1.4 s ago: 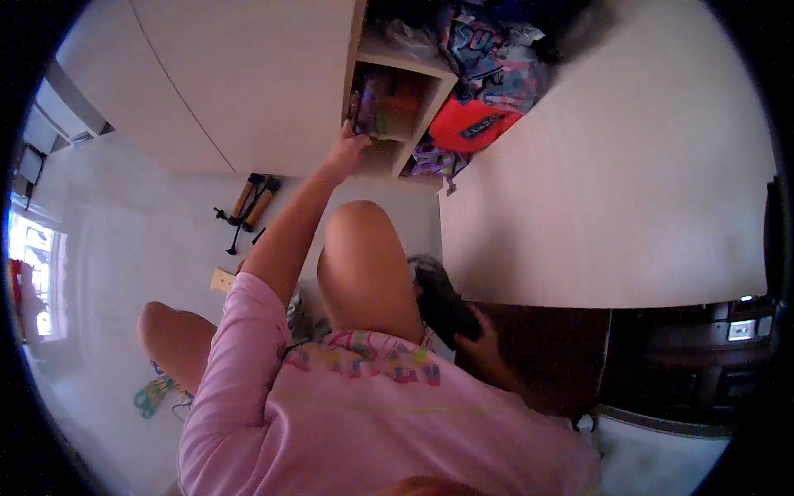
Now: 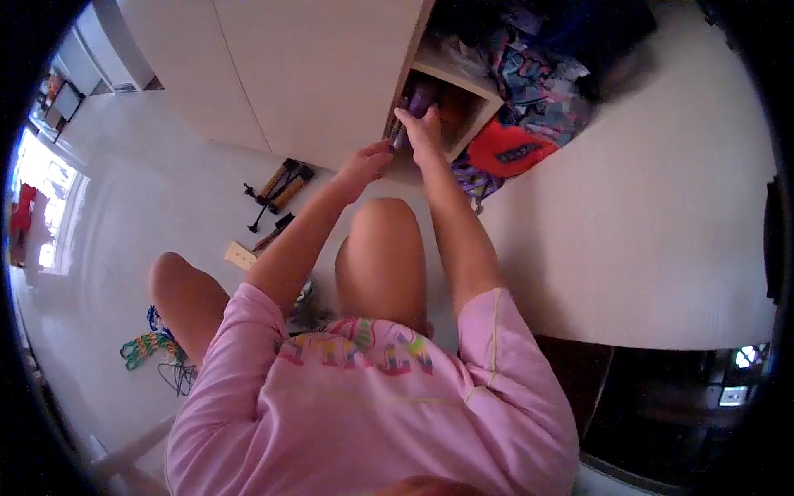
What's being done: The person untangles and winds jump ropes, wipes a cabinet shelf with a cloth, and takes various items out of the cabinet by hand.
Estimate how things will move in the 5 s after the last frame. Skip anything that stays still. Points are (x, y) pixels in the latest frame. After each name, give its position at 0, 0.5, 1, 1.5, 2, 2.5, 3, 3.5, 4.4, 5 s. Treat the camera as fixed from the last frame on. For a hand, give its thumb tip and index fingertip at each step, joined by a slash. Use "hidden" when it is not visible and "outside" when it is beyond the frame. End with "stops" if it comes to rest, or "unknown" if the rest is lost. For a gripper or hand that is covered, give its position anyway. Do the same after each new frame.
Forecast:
pair of U-shaped locks: (413, 112) (411, 103) (419, 140) (409, 164) (356, 198) (340, 224) (296, 271) (307, 284) (312, 269) (312, 269)
dark red shoe polish box: hidden hidden (414, 127) (411, 171) (340, 206) (343, 224) (337, 230) (337, 230) (336, 231) (339, 187)
green and yellow shoe shine sponge cases: hidden hidden hidden hidden (448, 222) (448, 222) (448, 222) (452, 223) (408, 190) (396, 182)
left hand: (389, 156)/(390, 143) (402, 140)/(394, 120) (387, 140)/(399, 148) (393, 168)/(397, 158) (327, 202)/(332, 200) (318, 218)/(318, 218) (275, 256)/(279, 257) (291, 271)/(279, 268) (338, 228)/(328, 222) (340, 186)/(340, 177)
right hand: (398, 107)/(413, 104) (399, 111)/(412, 105) (424, 155)/(437, 130) (447, 204)/(443, 191) (382, 209)/(374, 205) (368, 228)/(358, 228) (362, 232)/(361, 234) (438, 224)/(460, 213) (426, 177)/(404, 171) (392, 178)/(405, 159)

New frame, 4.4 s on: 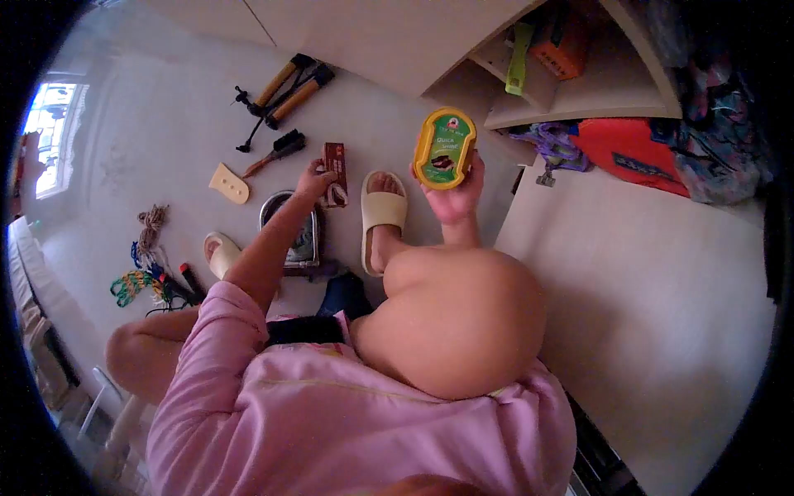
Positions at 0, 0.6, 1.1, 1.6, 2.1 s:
dark red shoe polish box: (335, 174) (336, 138) (332, 137) (350, 135) hidden
green and yellow shoe shine sponge cases: (444, 148) (427, 140) (431, 136) (390, 137) (202, 132)
left hand: (336, 175)/(326, 161) (335, 143)/(339, 122) (328, 152)/(336, 116) (343, 148)/(338, 116) (188, 133)/(203, 124)
right hand: (477, 152)/(444, 130) (422, 158)/(451, 118) (421, 150)/(450, 119) (378, 147)/(401, 113) (436, 133)/(455, 108)

